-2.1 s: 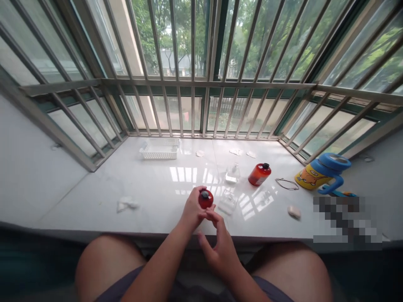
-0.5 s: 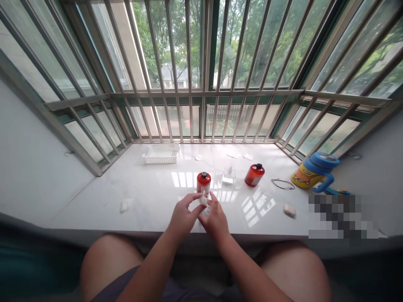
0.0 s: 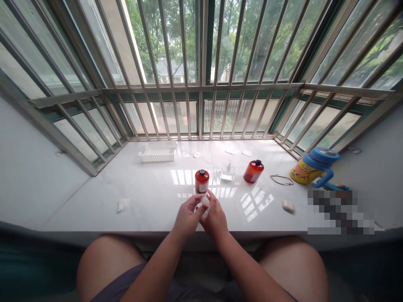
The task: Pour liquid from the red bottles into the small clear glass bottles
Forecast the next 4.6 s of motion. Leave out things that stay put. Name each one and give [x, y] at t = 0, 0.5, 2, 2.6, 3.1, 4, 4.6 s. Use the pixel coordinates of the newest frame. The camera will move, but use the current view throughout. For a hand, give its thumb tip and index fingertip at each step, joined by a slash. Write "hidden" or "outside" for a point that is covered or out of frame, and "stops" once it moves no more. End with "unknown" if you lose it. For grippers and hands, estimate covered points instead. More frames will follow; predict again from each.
small square clear glass bottle: [204, 211] [204, 209] [205, 210] [208, 212] [208, 212] [207, 211] [229, 204]
white pump top with tube: [205, 201] [203, 200] [206, 205] [207, 207] [208, 208] [207, 208] [231, 199]
left hand: [205, 203]/[204, 196] [204, 203]/[204, 197] [195, 202]/[194, 196] [222, 222]/[215, 205] [222, 223]/[207, 196] [221, 220]/[203, 193] [204, 197]/[190, 182]
right hand: [199, 207]/[208, 190] [199, 207]/[207, 191] [197, 211]/[211, 195] [201, 211]/[214, 193] [202, 212]/[210, 205] [202, 210]/[203, 207] [221, 202]/[231, 195]

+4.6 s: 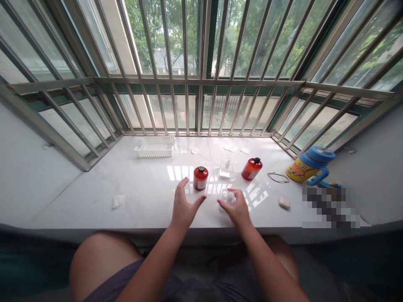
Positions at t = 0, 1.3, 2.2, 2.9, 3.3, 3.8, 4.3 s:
red bottle with white label: [252, 169] [252, 169] [244, 169] [184, 177] stops
small square clear glass bottle: [228, 202] hidden [261, 189] stops
small square clear glass bottle: [225, 171] [224, 170] [172, 180] [162, 179] stops
white pump top with tube: [230, 197] hidden [265, 184] stops
white pump top with tube: [227, 164] hidden [171, 176] [160, 173] stops
crumpled white tissue: [118, 202] [118, 202] [118, 202] hidden hidden [231, 214] [220, 210]
left hand: [204, 195]/[189, 180] [203, 197]/[200, 188] [176, 177]/[174, 176] [125, 202]/[122, 198] [171, 215]/[168, 203] [229, 222]/[233, 206] [154, 205]/[153, 199]
right hand: [220, 199]/[230, 193] [217, 163]/[221, 160] [238, 164]/[245, 161] [176, 178]/[175, 162] [210, 209]/[208, 198] [230, 231]/[229, 213] [194, 213]/[198, 198]

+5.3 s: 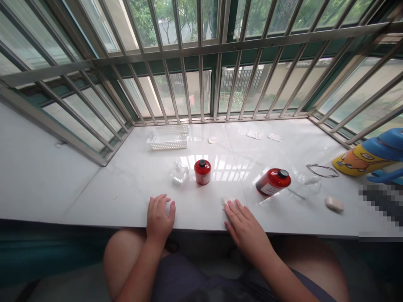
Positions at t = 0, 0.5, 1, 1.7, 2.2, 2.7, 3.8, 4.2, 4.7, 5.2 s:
red bottle with white label: [202, 172] [202, 172] [202, 172] [236, 199] [232, 192] stops
small square clear glass bottle: [179, 174] [179, 174] [179, 174] [189, 172] [207, 196] stops
white pump top with tube: [178, 168] [178, 168] [181, 167] [186, 167] [206, 190] stops
crumpled white tissue: [225, 202] [194, 202] [157, 202] [163, 200] stops
left hand: [172, 204]/[171, 201] [166, 208]/[162, 201] [166, 202]/[155, 194] [193, 164]/[191, 165] [212, 189]/[210, 187] [210, 188]/[210, 185] [211, 193]/[202, 184] stops
right hand: [228, 222]/[225, 207] [179, 215]/[181, 201] [178, 176]/[175, 169] [235, 197]/[235, 191] [233, 190]/[232, 191] stops

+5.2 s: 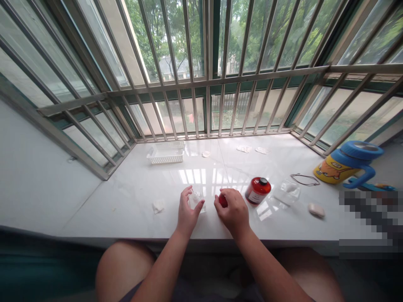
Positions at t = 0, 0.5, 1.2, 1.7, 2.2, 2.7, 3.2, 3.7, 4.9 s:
white pump top with tube: [196, 197] [195, 195] [192, 197] [177, 201] [161, 206] stops
left hand: [201, 200]/[194, 192] [200, 200]/[197, 192] [199, 197]/[194, 195] [167, 204]/[168, 197] [184, 206]/[184, 195] [227, 201]/[227, 191] [227, 201]/[226, 190] [227, 201]/[225, 189] [228, 204]/[231, 190]
right hand: [219, 197]/[220, 199] [219, 197]/[220, 199] [219, 197]/[220, 200] [219, 197]/[220, 199] [218, 197]/[230, 192] [220, 197]/[225, 194] [222, 197]/[229, 192] [221, 198]/[227, 192] [221, 198]/[232, 189]

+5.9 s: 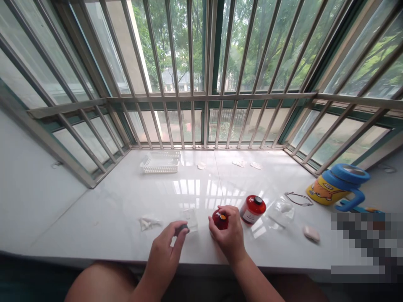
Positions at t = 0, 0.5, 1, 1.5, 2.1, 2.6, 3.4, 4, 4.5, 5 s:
red bottle with white label: [220, 221] [218, 223] [220, 225] [220, 225] [220, 225] [220, 224] [211, 241] stops
small square clear glass bottle: [189, 220] [189, 220] [189, 220] [188, 222] [208, 262] [251, 247] [238, 233] [233, 232] stops
black screw cap: [181, 229] [120, 240] [115, 234] stops
left hand: [185, 231]/[186, 226] [123, 237]/[124, 237] [120, 230]/[117, 227] [192, 234]/[184, 209] [215, 295]/[208, 238] [232, 250]/[220, 206] [223, 260]/[213, 225] [224, 259]/[215, 225] unknown
right hand: [213, 217]/[221, 213] [212, 219]/[219, 214] [217, 233]/[230, 215] [235, 280]/[232, 277] [203, 289]/[213, 240] [243, 260]/[256, 235] [233, 241]/[245, 224] [235, 238]/[238, 226] stops

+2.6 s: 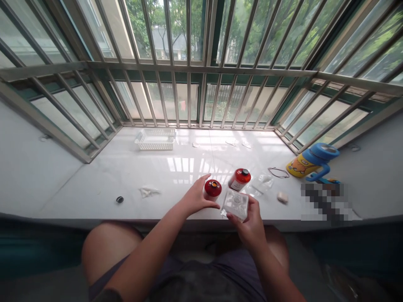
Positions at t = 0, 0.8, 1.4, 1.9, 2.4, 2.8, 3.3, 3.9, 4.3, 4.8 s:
red bottle with white label: [212, 190] [203, 203] [204, 203] [204, 202] stops
small square clear glass bottle: [236, 204] [225, 195] [222, 195] [222, 194] [221, 193] stops
left hand: [220, 208]/[212, 176] [212, 215]/[206, 191] [213, 214]/[207, 191] unknown
right hand: [228, 212]/[240, 196] [221, 202]/[232, 189] [223, 200]/[226, 190] [225, 199]/[225, 190] [225, 198]/[224, 189] stops

